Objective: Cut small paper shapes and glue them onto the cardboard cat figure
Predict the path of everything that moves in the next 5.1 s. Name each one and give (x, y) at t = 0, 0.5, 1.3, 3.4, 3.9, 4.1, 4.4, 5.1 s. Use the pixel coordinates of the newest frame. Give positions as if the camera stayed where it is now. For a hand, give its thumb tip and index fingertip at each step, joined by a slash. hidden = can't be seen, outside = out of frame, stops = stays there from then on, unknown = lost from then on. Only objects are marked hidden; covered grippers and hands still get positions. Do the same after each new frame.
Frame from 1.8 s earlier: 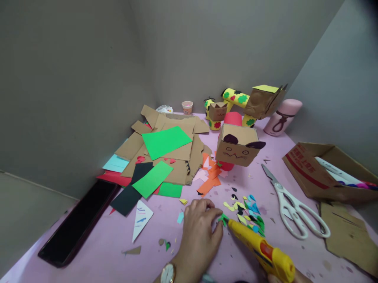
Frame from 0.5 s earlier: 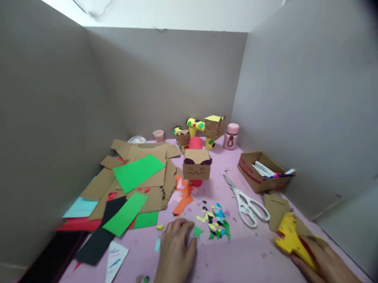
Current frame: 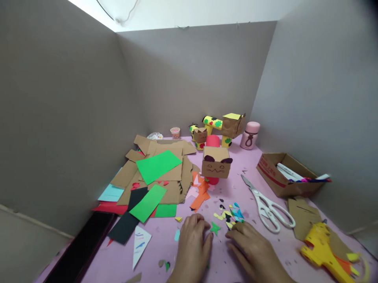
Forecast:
cardboard cat figure with red body: (216, 161) (216, 161) (216, 161) hidden (209, 162) (209, 156) (218, 150) (220, 149)
green paper star shape: (215, 229) (215, 229) (217, 229) hidden hidden hidden hidden (229, 184)
right hand: (234, 242)/(226, 241) (222, 237)/(219, 239) (229, 233)/(222, 233) unknown

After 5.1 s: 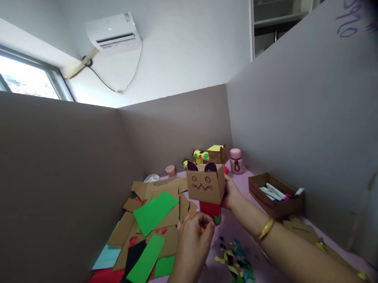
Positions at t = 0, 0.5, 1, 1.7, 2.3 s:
left hand: (210, 222)/(215, 229) (208, 222)/(214, 229) (207, 221)/(212, 227) (207, 221)/(210, 225) (204, 220)/(209, 224)

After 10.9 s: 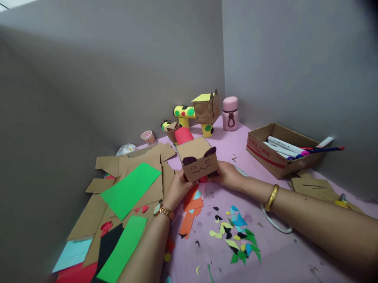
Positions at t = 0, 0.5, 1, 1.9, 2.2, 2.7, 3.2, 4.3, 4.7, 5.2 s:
small green paper leaf shape: hidden hidden hidden hidden hidden (247, 268) (258, 274) (266, 282) (259, 273) (258, 273)
left hand: (197, 181)/(197, 171) (196, 183)/(197, 170) (196, 181)/(197, 172) (217, 280)/(225, 282) (232, 272)/(239, 263) (231, 268)/(241, 275) (265, 280)/(259, 276) outside/(265, 266) (266, 282)/(263, 271) outside/(261, 268)

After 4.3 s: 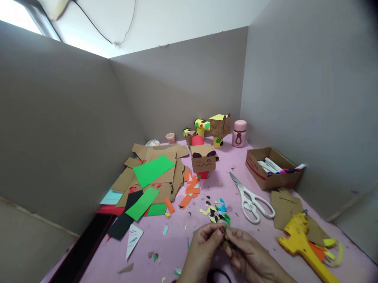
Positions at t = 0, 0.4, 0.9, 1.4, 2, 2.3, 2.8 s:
small green paper leaf shape: (224, 231) (222, 228) (222, 229) (223, 227) (207, 216) (213, 221) (209, 223)
left hand: (224, 230)/(228, 228) (224, 228)/(226, 231) (223, 229)/(226, 229) (221, 228)/(221, 222) (206, 214)/(207, 217) (210, 221)/(216, 222) (196, 209)/(201, 210)
right hand: (222, 228)/(221, 239) (222, 229)/(222, 242) (223, 227)/(223, 244) (222, 226)/(224, 241) (230, 217)/(229, 228) (233, 214)/(231, 225) (235, 212)/(237, 220)

